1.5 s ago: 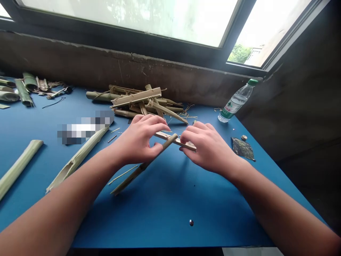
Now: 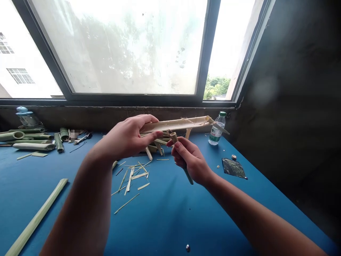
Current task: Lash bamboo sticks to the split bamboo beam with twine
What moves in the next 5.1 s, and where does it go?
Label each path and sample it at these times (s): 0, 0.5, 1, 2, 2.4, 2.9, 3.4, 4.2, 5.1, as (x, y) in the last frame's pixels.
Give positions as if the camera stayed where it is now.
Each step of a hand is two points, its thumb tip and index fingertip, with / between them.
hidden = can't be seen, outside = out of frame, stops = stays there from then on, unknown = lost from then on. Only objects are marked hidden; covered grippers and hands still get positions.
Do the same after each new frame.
split bamboo beam with lashed sticks: (170, 125) (174, 126) (167, 122) (164, 117) (165, 117) (167, 121) (166, 121) (169, 118) (171, 119)
left hand: (164, 135)/(161, 129) (167, 135)/(164, 129) (160, 132)/(156, 124) (157, 127)/(153, 121) (159, 127)/(155, 121) (161, 131)/(157, 123) (160, 131)/(156, 123) (160, 127)/(160, 121) (160, 129)/(160, 121)
right hand: (175, 142)/(169, 148) (179, 140)/(171, 144) (208, 128)/(211, 109) (196, 136)/(197, 133) (192, 143)/(194, 140) (200, 126)/(199, 129) (202, 125)/(202, 131) (199, 130)/(196, 121) (202, 129)/(194, 122)

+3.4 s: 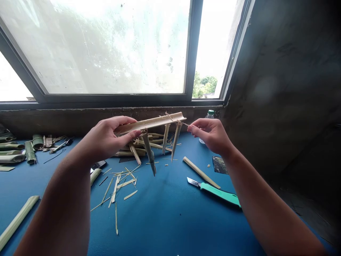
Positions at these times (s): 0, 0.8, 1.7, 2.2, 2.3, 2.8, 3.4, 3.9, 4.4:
split bamboo beam with lashed sticks: (149, 124) (152, 121) (153, 122) (154, 123) (155, 123) (155, 127) (156, 128) (153, 122) (154, 125)
left hand: (143, 135)/(139, 126) (141, 131)/(143, 123) (141, 133)/(143, 124) (142, 135)/(144, 125) (142, 135)/(144, 125) (144, 137)/(146, 127) (142, 138)/(146, 128) (141, 134)/(142, 124) (144, 136)/(146, 126)
right hand: (187, 127)/(188, 132) (183, 132)/(181, 123) (187, 131)/(178, 124) (188, 134)/(176, 130) (188, 134)/(177, 130) (187, 139)/(176, 133) (185, 142)/(173, 139) (189, 125)/(179, 130) (186, 127)/(179, 132)

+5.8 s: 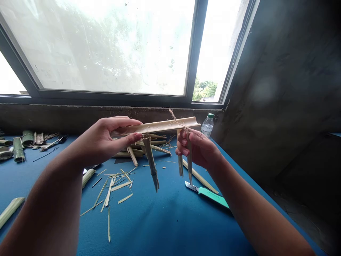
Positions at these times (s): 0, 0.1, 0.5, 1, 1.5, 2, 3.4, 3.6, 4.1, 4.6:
split bamboo beam with lashed sticks: (155, 127) (154, 127) (154, 127) (152, 128) (152, 128) (152, 128) (160, 132) (160, 134) (153, 136) (165, 133)
left hand: (144, 139)/(146, 127) (143, 139)/(146, 126) (143, 139)/(145, 126) (143, 139)/(144, 127) (142, 140)/(145, 127) (142, 140)/(145, 127) (161, 143)/(152, 139) (161, 149)/(150, 142) (152, 160)/(143, 144) (162, 147)/(165, 141)
right hand: (191, 134)/(184, 139) (190, 135)/(183, 140) (183, 148)/(174, 143) (178, 146)/(174, 141) (177, 147)/(173, 142) (176, 146)/(172, 144) (164, 160)/(168, 148) (160, 152)/(162, 153) (159, 164)/(162, 159) (200, 169)/(204, 169)

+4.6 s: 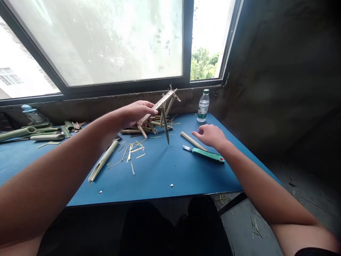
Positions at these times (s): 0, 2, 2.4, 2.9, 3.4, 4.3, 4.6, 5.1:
split bamboo beam with lashed sticks: (159, 105) (145, 147) stops
short thin bamboo stick: (193, 142) (193, 129) (182, 139) (195, 135) (197, 138) stops
long green split bamboo piece: hidden (68, 175) (115, 159) (124, 160) (138, 166) (138, 183) (133, 184) (148, 161)
piece of brown twine: hidden (173, 121) (173, 121) (173, 121) (173, 121) (172, 121) (180, 108) (163, 122)
left hand: (158, 115)/(160, 112) (72, 172)/(77, 177) (116, 155)/(119, 169) (128, 161)/(133, 161) (145, 155)/(145, 161) (145, 166)/(148, 171) (143, 167)/(141, 174) (160, 159)/(159, 146)
right hand: (193, 135)/(198, 135) (198, 130)/(196, 135) (190, 144)/(183, 146) (195, 138)/(195, 137) (199, 136)/(201, 135) (171, 123)/(171, 120) (176, 108)/(178, 105) (163, 121)/(165, 125)

